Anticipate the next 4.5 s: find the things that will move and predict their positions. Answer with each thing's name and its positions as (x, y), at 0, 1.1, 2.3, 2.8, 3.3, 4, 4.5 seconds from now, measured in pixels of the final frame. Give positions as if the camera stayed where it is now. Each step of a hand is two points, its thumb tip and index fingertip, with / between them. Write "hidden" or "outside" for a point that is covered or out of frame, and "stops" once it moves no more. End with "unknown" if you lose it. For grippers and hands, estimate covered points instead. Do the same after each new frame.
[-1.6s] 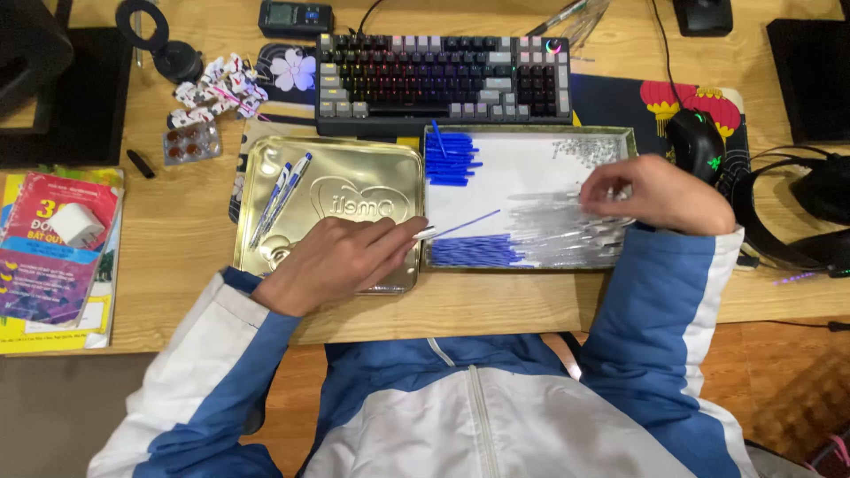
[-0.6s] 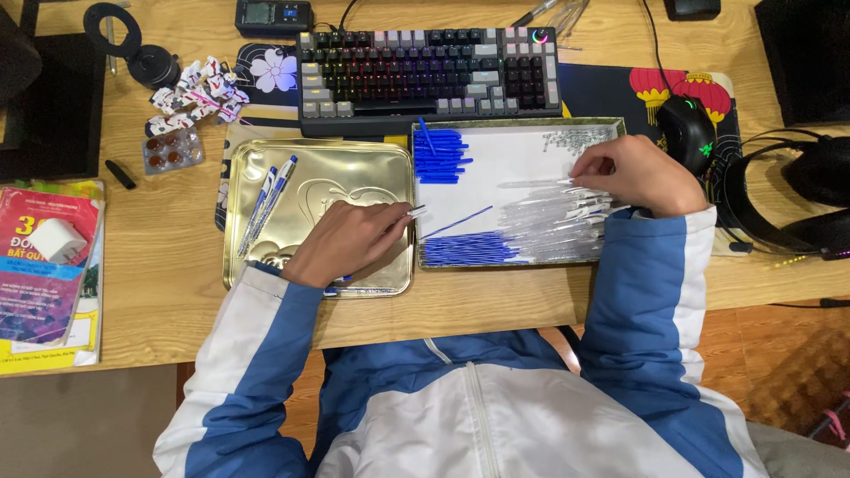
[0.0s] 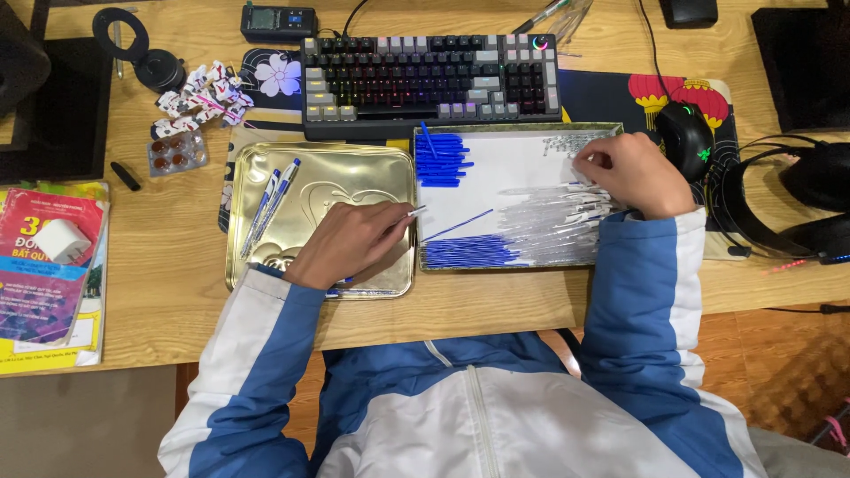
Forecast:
black wired computer mouse: (684, 135) (684, 135) (684, 135) (684, 135) (684, 135) (682, 136) (647, 118)
blue and white ballpoint pen: (274, 203) (274, 203) (264, 223) (315, 203) (319, 206) (323, 210) (327, 212)
blue and white ballpoint pen: (260, 212) (260, 212) (256, 235) (304, 212) (307, 215) (310, 221) hidden
left hand: (406, 220)/(414, 213) (423, 214)/(438, 186) (326, 187)/(306, 161) (344, 195)/(342, 187) (346, 192)/(348, 185) (352, 190)/(348, 180) (355, 195)/(352, 181)
right hand: (582, 165)/(577, 163) (576, 215)/(561, 210) (540, 191)/(531, 186) (572, 161)/(563, 154) (599, 147)/(593, 144) (669, 161)/(694, 112) (640, 129)/(646, 89)

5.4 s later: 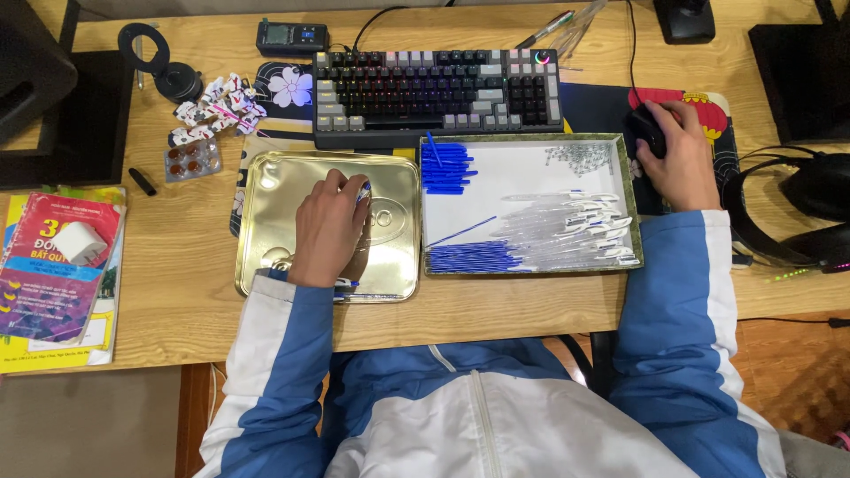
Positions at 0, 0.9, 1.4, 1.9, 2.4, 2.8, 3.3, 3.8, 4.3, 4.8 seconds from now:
black wired computer mouse: (648, 130) (664, 153) (667, 155) (665, 153) (673, 142) (674, 141) (679, 139) (681, 137) (696, 130) (696, 130)
left hand: (363, 201)/(362, 184) (362, 201)/(360, 183) (361, 201)/(361, 184) (361, 200)/(357, 192) (363, 201)/(360, 190) (364, 196)/(364, 188) (370, 195)/(367, 189) (373, 193)/(371, 184) (378, 194)/(380, 184) (381, 198)/(383, 187)
right hand: (643, 145)/(649, 103) (658, 172)/(665, 129) (661, 176)/(668, 132) (657, 172)/(667, 126) (666, 156)/(672, 116) (666, 156)/(676, 116) (674, 149)/(683, 112) (672, 146)/(689, 108) (609, 151)/(604, 147) (635, 142)/(630, 125)

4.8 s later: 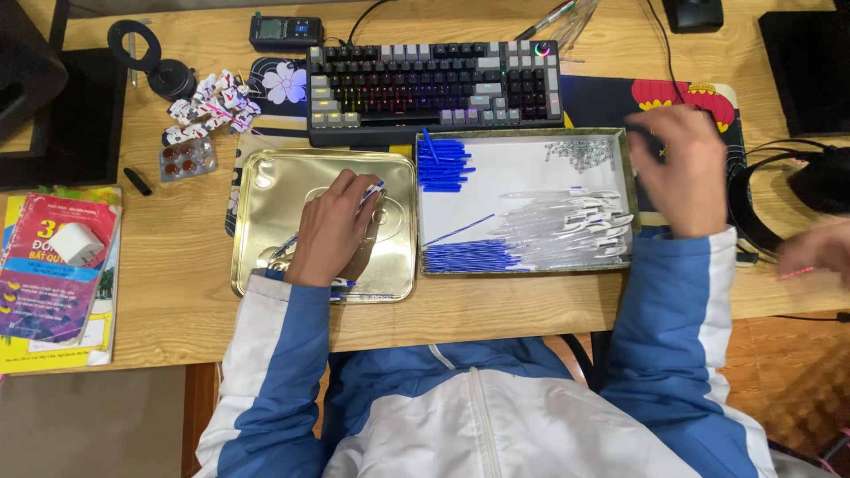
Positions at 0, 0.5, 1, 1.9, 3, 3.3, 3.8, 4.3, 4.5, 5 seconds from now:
right hand: (636, 137)/(631, 119) (612, 148)/(602, 147) (592, 156)/(584, 159) (592, 157)/(583, 157) (592, 159)/(584, 158) (592, 159)/(583, 158) (586, 167)/(579, 163) (549, 220)/(536, 213) (539, 227)/(529, 218) (542, 208)/(539, 198)

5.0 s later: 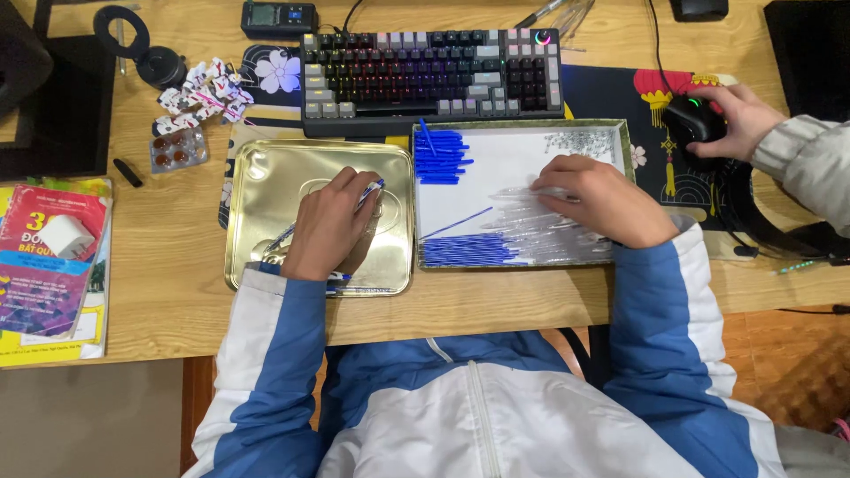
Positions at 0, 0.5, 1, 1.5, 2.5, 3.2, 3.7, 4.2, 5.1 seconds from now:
blue and white ballpoint pen: (345, 208) (355, 183) (359, 178) (400, 212) (413, 192) (414, 188) (417, 187) (416, 204) (403, 188)
short blue pen tube: hidden hidden hidden hidden hidden hidden hidden (457, 184) (441, 193)
left hand: (375, 195)/(379, 181) (363, 175)/(364, 140) (360, 166)/(363, 144) (415, 212)/(426, 199) (416, 198)/(430, 166) (414, 199)/(426, 163) (409, 206)/(430, 165) (412, 214)/(447, 187) (392, 201)/(418, 167)
right hand: (540, 200)/(538, 191) (552, 193)/(550, 191) (510, 193)/(504, 188) (433, 204)/(421, 196) (419, 239)/(428, 243) (414, 246)/(428, 244) (419, 235)/(434, 241) (463, 177)/(476, 205) (454, 193)/(449, 190)

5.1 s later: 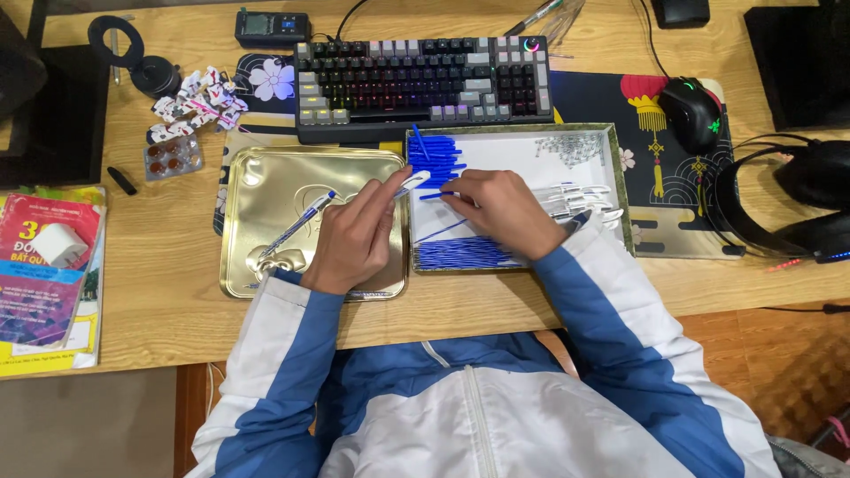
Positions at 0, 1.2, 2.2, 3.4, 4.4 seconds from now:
blue and white ballpoint pen: (398, 191) (503, 181) (459, 228) (430, 214) (422, 214)
left hand: (388, 204)/(412, 170) (393, 201)/(419, 179) (385, 201)/(417, 159) (411, 214)/(428, 215) (416, 222)/(430, 210)
right hand: (448, 196)/(443, 193) (483, 182)/(467, 179) (467, 241)/(451, 227) (452, 216)/(447, 218) (465, 207)/(457, 187)

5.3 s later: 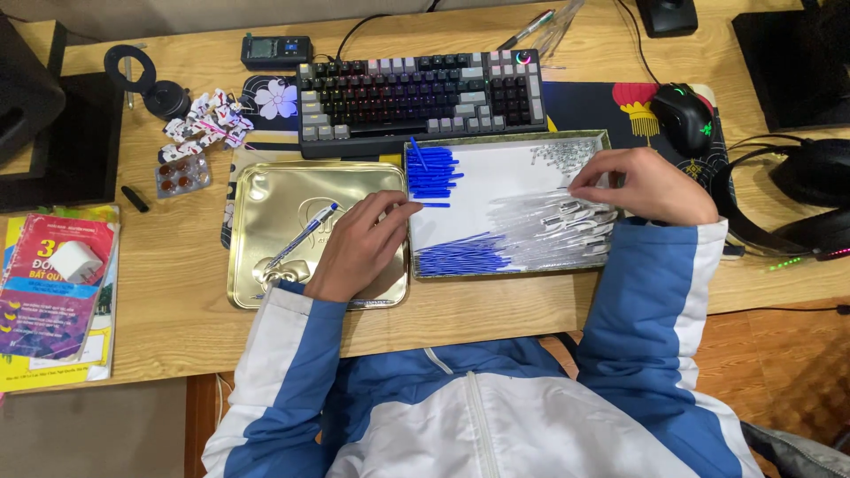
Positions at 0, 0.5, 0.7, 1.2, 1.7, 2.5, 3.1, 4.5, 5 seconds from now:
blue and white ballpoint pen: (303, 235) (303, 235) (303, 235) (307, 228) (313, 226) (308, 215) (311, 210) (402, 243) (404, 226)
left hand: (400, 218)/(415, 206) (380, 209)/(395, 195) (353, 194)/(347, 173) (328, 221)/(330, 216) (332, 215)/(340, 193) (328, 201)/(333, 166) (335, 194)/(331, 166) (417, 248)/(423, 183) (414, 231)/(430, 209)
right hand: (574, 196)/(572, 193) (574, 190)/(569, 196) (567, 185)/(571, 191) (566, 184)/(560, 181) (556, 189)/(548, 173) (556, 188)/(548, 171) (550, 189)/(541, 174) (426, 243)/(414, 236) (443, 215)/(436, 211)

